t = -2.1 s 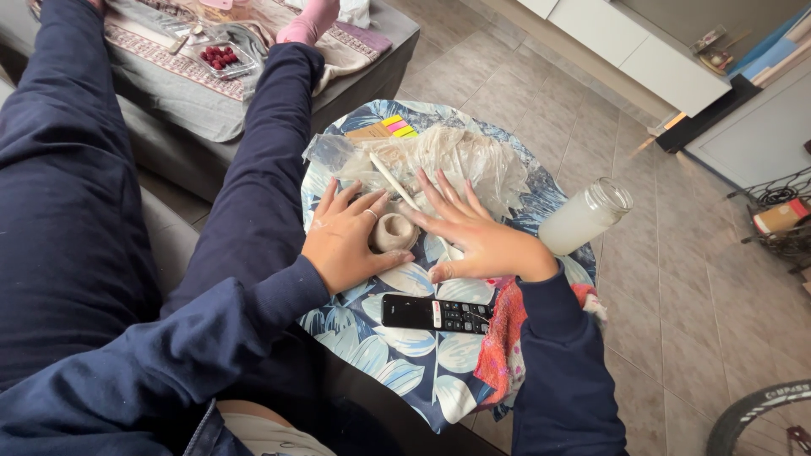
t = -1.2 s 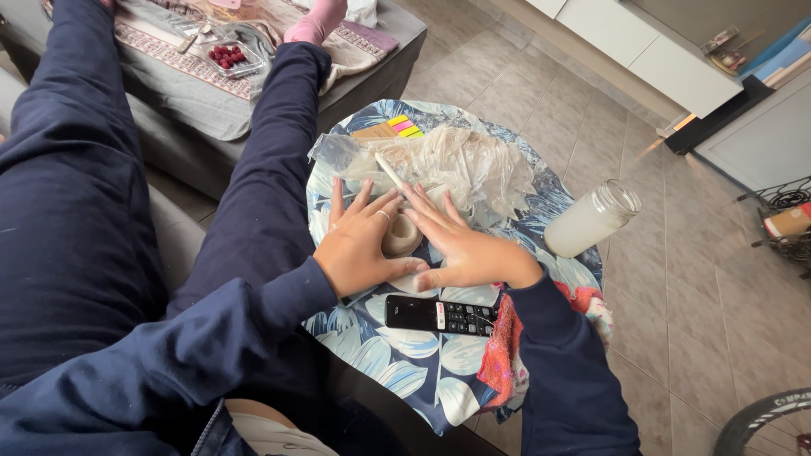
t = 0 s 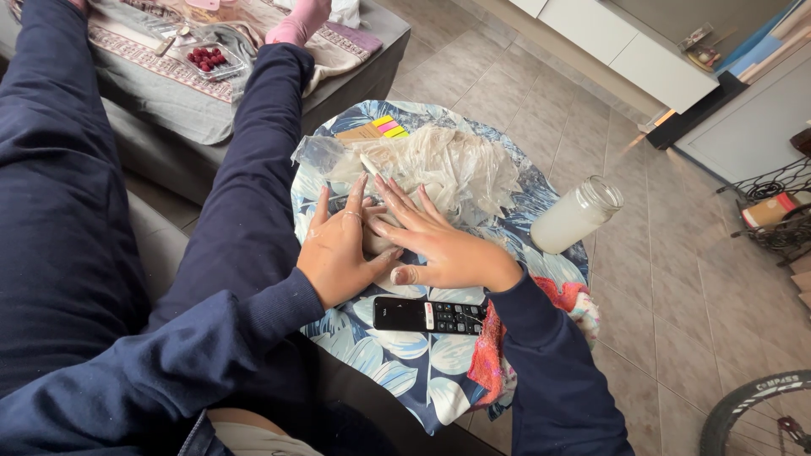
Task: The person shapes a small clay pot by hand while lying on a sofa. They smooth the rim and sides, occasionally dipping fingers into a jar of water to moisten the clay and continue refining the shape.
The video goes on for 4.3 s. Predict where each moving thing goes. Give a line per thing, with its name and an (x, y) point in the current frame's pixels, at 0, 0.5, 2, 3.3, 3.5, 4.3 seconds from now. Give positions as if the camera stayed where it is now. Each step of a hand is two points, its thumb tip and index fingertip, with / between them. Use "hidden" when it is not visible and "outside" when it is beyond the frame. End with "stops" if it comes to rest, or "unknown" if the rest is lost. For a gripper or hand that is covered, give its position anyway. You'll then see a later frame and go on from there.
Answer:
left hand: (395, 256)/(358, 172) (394, 262)/(360, 172) (385, 239)/(381, 227) (371, 224)/(365, 218) stops
right hand: (394, 284)/(368, 218) (426, 268)/(393, 256) (434, 221)/(387, 206) (414, 225)/(383, 201) stops

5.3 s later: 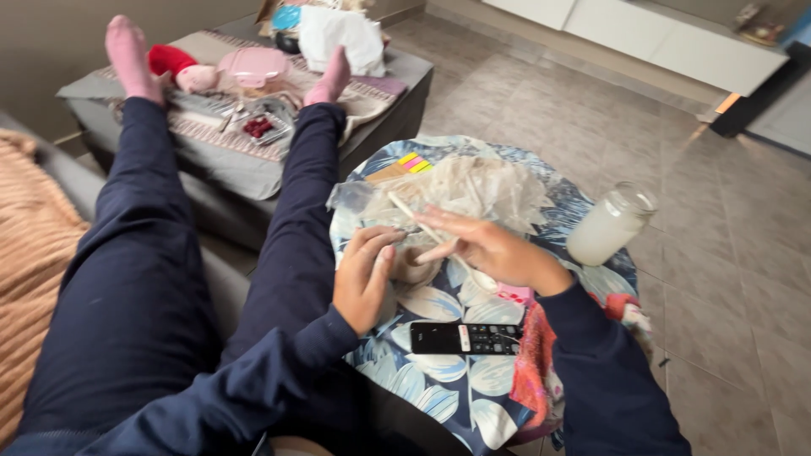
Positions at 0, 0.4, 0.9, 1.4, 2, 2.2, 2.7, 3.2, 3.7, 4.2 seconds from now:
left hand: (388, 251)/(399, 237) (390, 264)/(373, 209) (407, 287)/(376, 225) (404, 291)/(383, 227) (426, 301)/(390, 233) (412, 298)/(378, 230) (403, 298)/(379, 231) (426, 300)/(393, 235) stops
right hand: (453, 248)/(416, 219) (436, 255)/(416, 253) (421, 252)/(406, 246) (422, 268)/(428, 266) (426, 262)/(400, 238) (418, 268)/(394, 244) (425, 278)/(403, 275) (447, 238)/(419, 235) (454, 234)/(415, 236) (449, 244)/(400, 252)

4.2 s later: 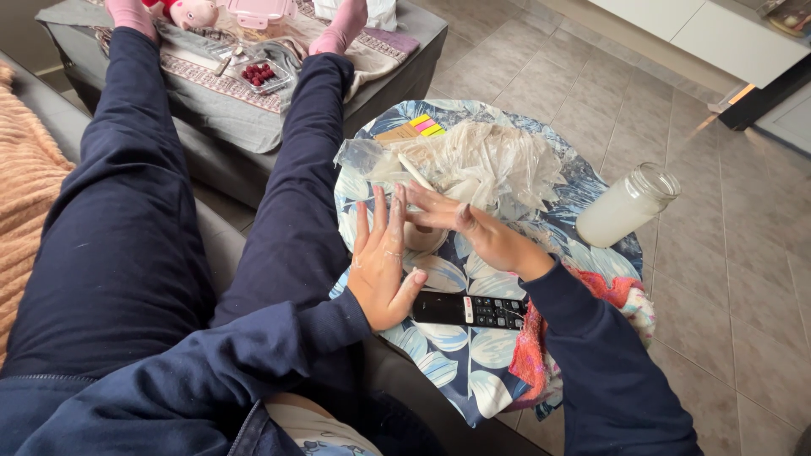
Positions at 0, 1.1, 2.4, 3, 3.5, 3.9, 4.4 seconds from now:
left hand: (427, 271)/(394, 197) (422, 266)/(395, 196) (426, 269)/(400, 199) (451, 259)/(395, 161) (445, 247)/(401, 157) (445, 248)/(408, 163) (440, 247)/(419, 170)
right hand: (461, 212)/(403, 217) (479, 206)/(420, 233) (469, 204)/(426, 231) (468, 209)/(427, 212) (451, 217)/(425, 205) (453, 215)/(433, 209) (463, 212)/(438, 211)

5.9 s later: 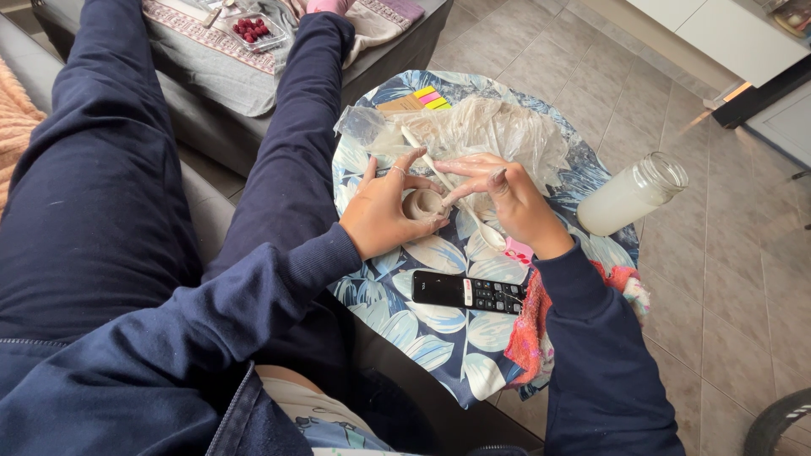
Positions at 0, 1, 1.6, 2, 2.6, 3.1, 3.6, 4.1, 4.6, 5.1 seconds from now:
left hand: (443, 229)/(420, 147) (442, 231)/(426, 149) (444, 234)/(428, 151) (445, 227)/(428, 146) (419, 200)/(421, 186) (424, 206)/(415, 175) (435, 233)/(410, 147) (434, 234)/(412, 156) (434, 232)/(430, 188) (435, 234)/(429, 187)
right hand: (494, 178)/(449, 200) (503, 167)/(441, 211) (499, 164)/(437, 209) (526, 149)/(444, 191) (530, 151)/(432, 191) (512, 176)/(435, 192) (469, 200)/(417, 200) (470, 200)/(423, 207) (459, 209)/(427, 209) (463, 208)/(432, 207)

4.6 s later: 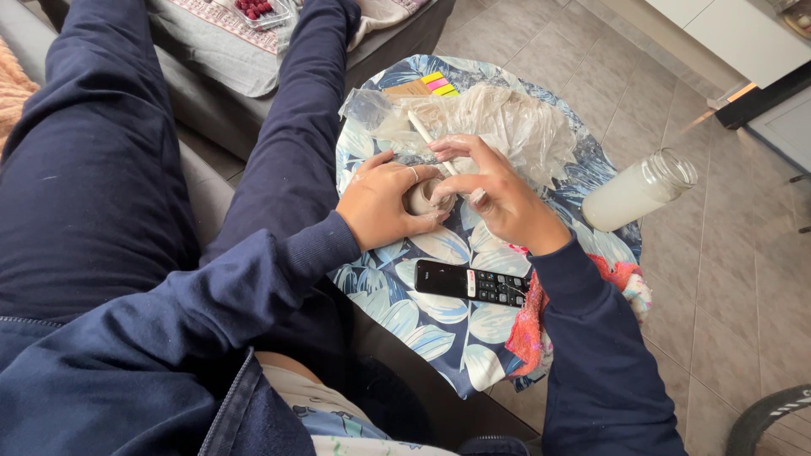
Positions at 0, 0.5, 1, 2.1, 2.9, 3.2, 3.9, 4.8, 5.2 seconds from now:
left hand: (442, 222)/(439, 177) (443, 224)/(438, 175) (442, 223)/(440, 173) (442, 224)/(438, 176) (442, 225)/(440, 178) (443, 224)/(439, 179) (441, 226)/(437, 180) (432, 196)/(434, 180) (424, 187)/(427, 175)
right hand: (474, 199)/(437, 198) (477, 198)/(442, 196) (483, 196)/(450, 192) (501, 177)/(450, 179) (514, 176)/(455, 188) (521, 174)/(456, 194) (521, 165)/(449, 201) (530, 160)/(440, 182) (532, 162)/(438, 175)

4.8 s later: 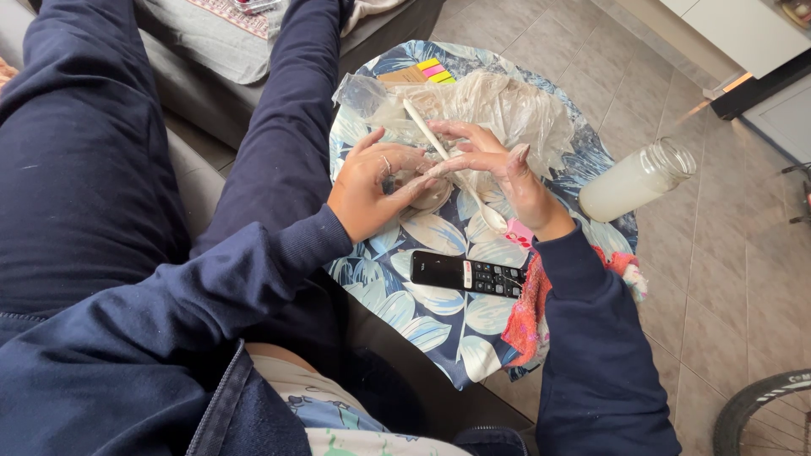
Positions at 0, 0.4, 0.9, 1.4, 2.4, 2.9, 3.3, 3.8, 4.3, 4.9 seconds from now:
left hand: (426, 186)/(428, 170) (417, 177)/(420, 165) (441, 216)/(407, 115) (437, 209)/(406, 110) (436, 206)/(421, 125) (435, 206)/(420, 122) (435, 206)/(417, 123) (432, 208)/(415, 126) (429, 211)/(417, 125) (431, 210)/(408, 113)
right hand: (526, 149)/(433, 172) (528, 152)/(432, 165) (482, 180)/(424, 173) (480, 188)/(421, 186) (486, 178)/(443, 174) (473, 181)/(424, 167) (464, 174)/(424, 137) (479, 189)/(439, 173) (477, 242)/(427, 196) (470, 175)/(437, 144)

